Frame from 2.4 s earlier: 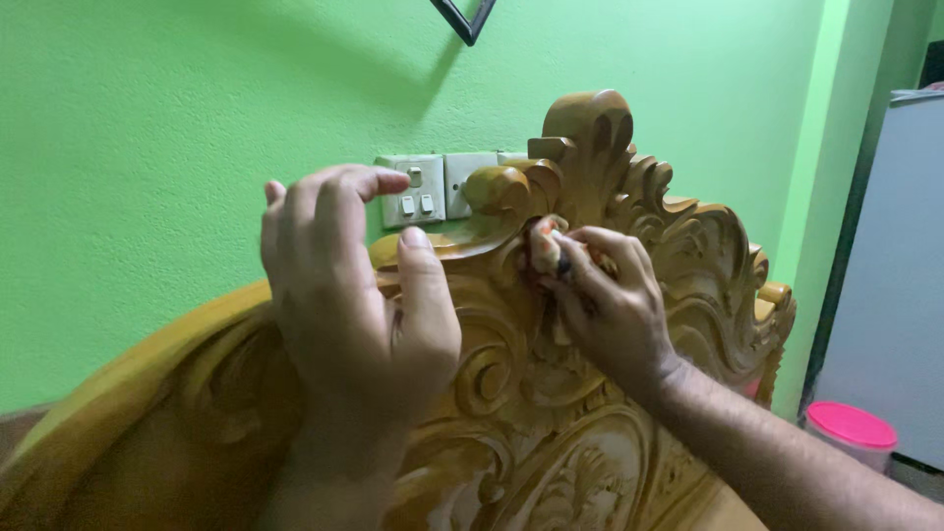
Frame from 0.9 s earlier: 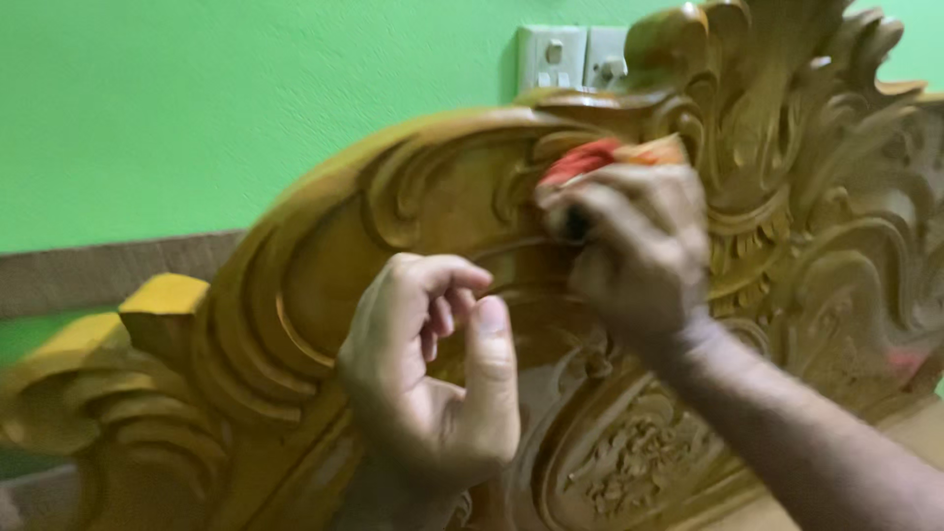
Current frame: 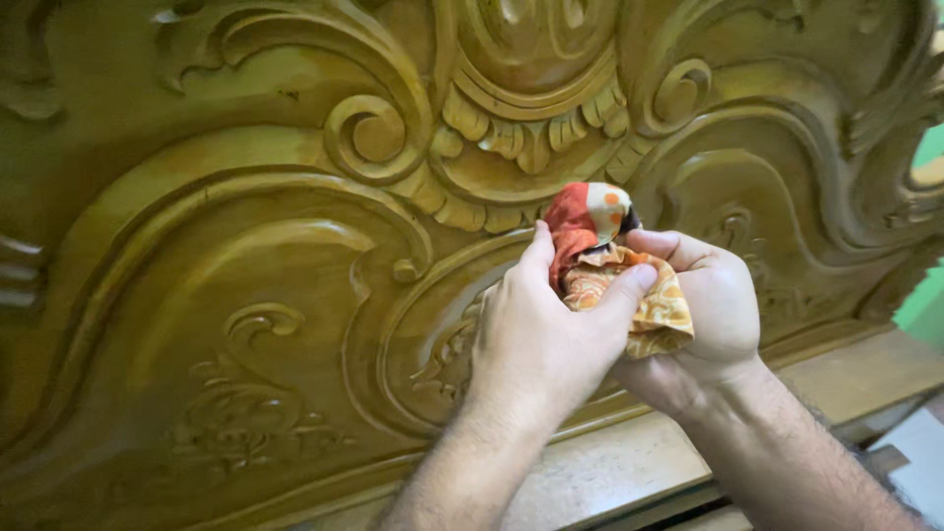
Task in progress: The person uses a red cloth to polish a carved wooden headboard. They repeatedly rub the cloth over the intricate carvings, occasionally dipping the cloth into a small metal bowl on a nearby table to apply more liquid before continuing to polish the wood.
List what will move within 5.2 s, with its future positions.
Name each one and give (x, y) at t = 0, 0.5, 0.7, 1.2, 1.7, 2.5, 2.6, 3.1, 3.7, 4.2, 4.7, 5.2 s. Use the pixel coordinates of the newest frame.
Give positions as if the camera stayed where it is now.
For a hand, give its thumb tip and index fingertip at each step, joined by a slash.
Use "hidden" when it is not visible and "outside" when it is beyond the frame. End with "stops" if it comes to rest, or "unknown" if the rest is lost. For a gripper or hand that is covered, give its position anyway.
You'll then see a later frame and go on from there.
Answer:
red and cream patterned cloth: (608, 265) (554, 300) (552, 294) (515, 299) (526, 285) (606, 156) (593, 166) (475, 190) (514, 210) (425, 210) (276, 88) outside
left hand: (645, 282)/(538, 232) (551, 335)/(519, 273) (531, 319)/(501, 284) (481, 286)/(479, 292) (497, 304)/(499, 302) (395, 227)/(372, 235) (397, 231)/(375, 239) (397, 239)/(371, 247) (413, 234)/(388, 220) (358, 239)/(340, 237) (283, 206)/(264, 206) (217, 184)/(200, 196)
right hand: (638, 232)/(579, 224) (586, 297)/(557, 250) (577, 296)/(578, 240) (544, 318)/(515, 272) (546, 284)/(522, 260) (615, 183)/(602, 151) (594, 176)/(598, 154) (470, 192)/(476, 169) (511, 215)/(526, 204) (423, 227)/(429, 199) (299, 125)/(260, 78) outside

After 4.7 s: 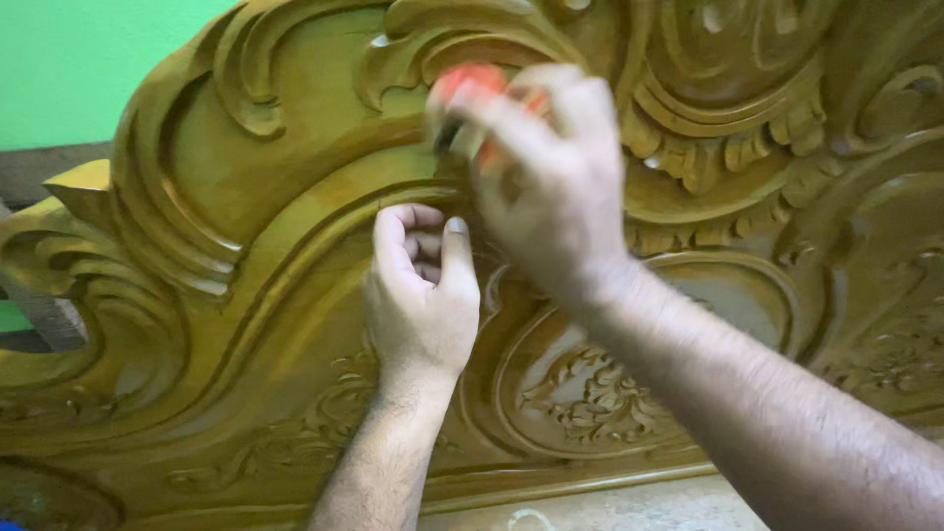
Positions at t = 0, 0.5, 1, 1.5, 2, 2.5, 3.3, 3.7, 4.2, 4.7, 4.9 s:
red and cream patterned cloth: (476, 109) outside (588, 21) (372, 219) (338, 253) (537, 279) (729, 175) (671, 221) (826, 103) (677, 53) (736, 60)
left hand: (460, 223)/(439, 221) (410, 201)/(392, 211) (370, 172)/(350, 181) (245, 191)/(276, 196) (245, 279)/(271, 268) (389, 306)/(403, 307) (446, 263)/(453, 275) (420, 283)/(430, 287) (381, 241)/(406, 254) (424, 180)/(446, 201) (487, 151)/(497, 177)
right hand: (488, 144)/(469, 101) (563, 9)/outside (584, 32)/outside (400, 236)/(359, 208) (363, 275)/(320, 248) (535, 288)/(541, 272) (732, 182)/(742, 164) (634, 254)/(680, 199) (819, 107)/(855, 74) (664, 94)/(678, 35) (729, 83)/(748, 32)

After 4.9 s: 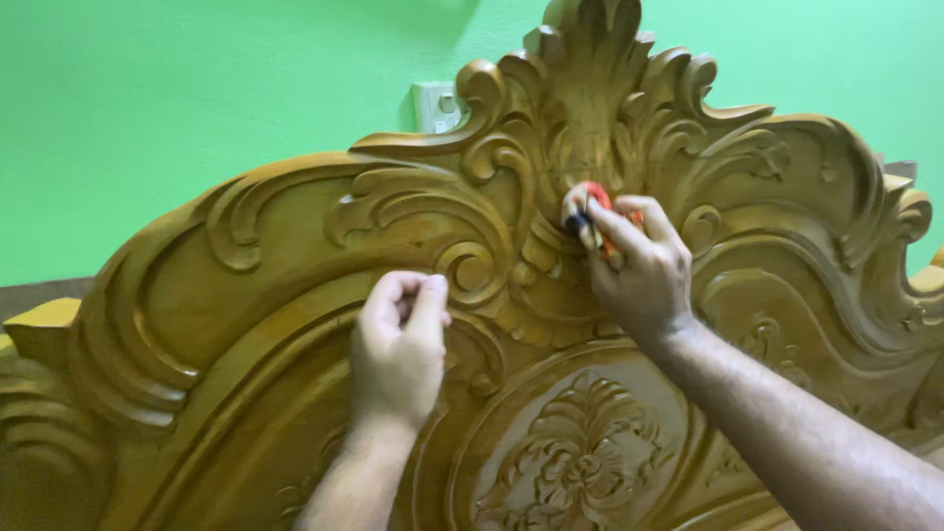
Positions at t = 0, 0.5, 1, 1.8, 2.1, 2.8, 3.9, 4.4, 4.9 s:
red and cream patterned cloth: (592, 217) (642, 76) (617, 66) (606, 40) (605, 76) outside outside outside (481, 35)
left hand: (435, 280)/(442, 298) (546, 243)/(528, 244) (603, 173)/(585, 154) (609, 182)/(588, 163) (612, 150)/(600, 148) (586, 128)/(571, 135) (562, 65)/(548, 71) (508, 51)/(499, 60) (487, 58)/(472, 67)
right hand: (591, 230)/(594, 202) (640, 105)/(643, 70) (597, 82)/(617, 46) (603, 59)/(604, 26) (603, 108)/(608, 75) (567, 33)/outside outside outside (498, 53)/(496, 30)

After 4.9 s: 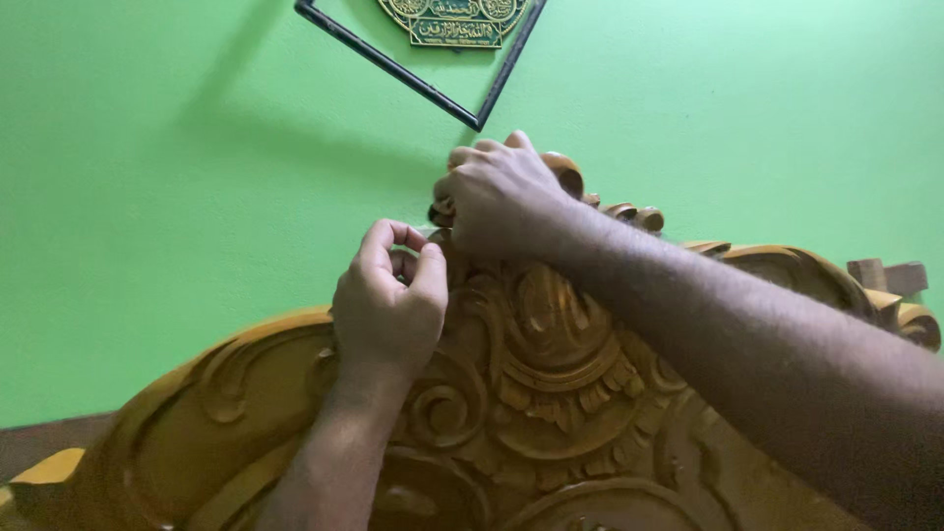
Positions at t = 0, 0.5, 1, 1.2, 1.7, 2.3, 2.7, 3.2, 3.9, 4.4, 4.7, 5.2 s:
red and cream patterned cloth: (443, 211) (576, 246) (451, 219) (472, 215) (586, 176) (582, 190) (569, 216) (549, 237) (550, 187) (548, 210) (541, 203) (493, 293)
left hand: (431, 246)/(422, 250) (458, 342)/(450, 342) (473, 353)/(461, 354) (458, 370)/(451, 371) (502, 367)/(491, 373) (524, 362)/(511, 368) (532, 367)/(519, 369) (489, 348)/(483, 352) (483, 350)/(476, 373) (462, 349)/(458, 374) (449, 359)/(445, 384) (421, 361)/(425, 385)
right hand: (456, 224)/(456, 205) (576, 258)/(563, 235) (475, 216)/(468, 208) (490, 238)/(473, 204) (584, 179)/(581, 169) (597, 211)/(579, 206) (577, 232)/(566, 210) (547, 248)/(541, 222) (553, 196)/(544, 183) (543, 214)/(540, 194) (540, 205)/(542, 192) (483, 299)/(474, 282)

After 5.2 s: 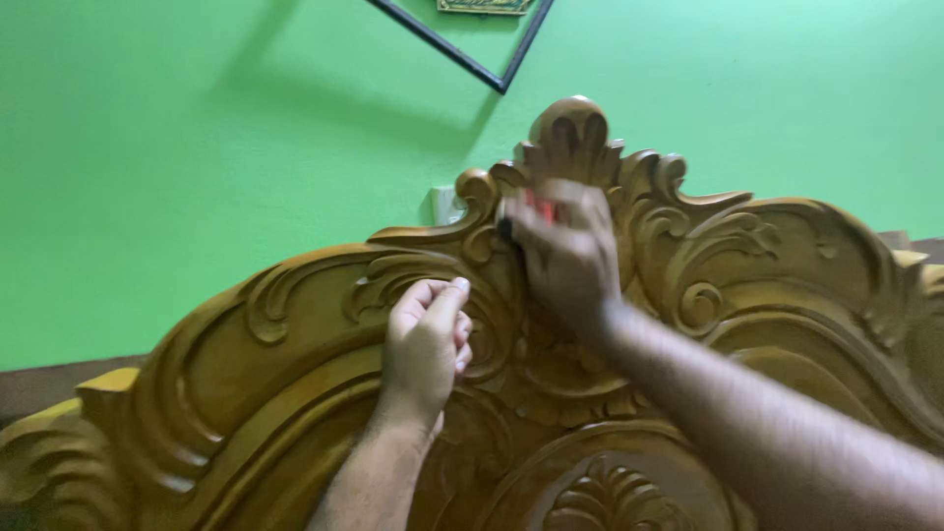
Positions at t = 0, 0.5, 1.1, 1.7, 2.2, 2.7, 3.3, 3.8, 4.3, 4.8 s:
red and cream patterned cloth: (527, 215) (489, 257) (472, 261) (437, 265) (471, 187) (430, 217) (521, 313) (548, 371) (559, 382) (565, 408)
left hand: (459, 280)/(462, 302) (467, 312)/(469, 334) (457, 318)/(451, 338) (392, 329)/(386, 353) (406, 326)/(402, 350) (401, 314)/(408, 334) (506, 336)/(479, 310) (523, 416)/(526, 385) (529, 404)/(521, 392) (573, 413)/(577, 410)
right hand: (517, 223)/(510, 204) (492, 267)/(484, 248) (480, 276)/(471, 254) (455, 269)/(445, 261) (473, 197)/(468, 175) (426, 231)/(416, 215) (550, 286)/(533, 267) (566, 381)/(570, 327) (583, 395)/(575, 375) (582, 412)/(583, 358)

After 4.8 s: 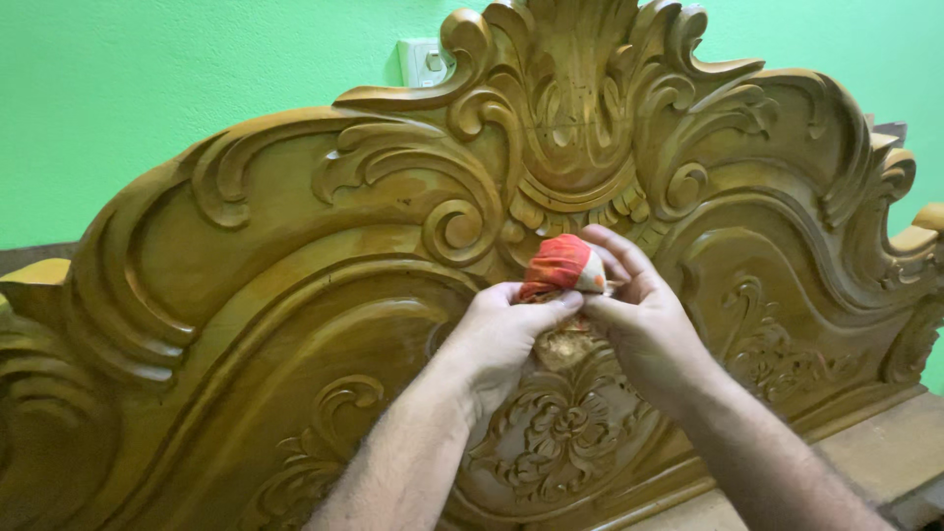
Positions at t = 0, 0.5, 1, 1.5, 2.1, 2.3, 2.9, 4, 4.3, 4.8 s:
red and cream patterned cloth: (563, 288) (580, 266) (616, 164) outside (599, 55) (593, 12) (602, 34) (581, 48) (572, 127) (564, 140)
left hand: (574, 293)/(574, 289) (572, 241)/(584, 270) (603, 253)/(562, 236) (596, 178)/(571, 177) (597, 155)/(573, 156) (580, 155)/(560, 160) (535, 113)/(532, 134) (508, 123)/(487, 120) (509, 121)/(495, 117) (467, 186)/(494, 193)
right hand: (583, 291)/(583, 238) (608, 263)/(605, 211) (604, 200)/(614, 147) (606, 17)/outside (590, 75)/(592, 44) (587, 36)/outside (588, 44)/(595, 15) (577, 57)/(573, 47) (572, 143)/(567, 113) (557, 163)/(553, 122)

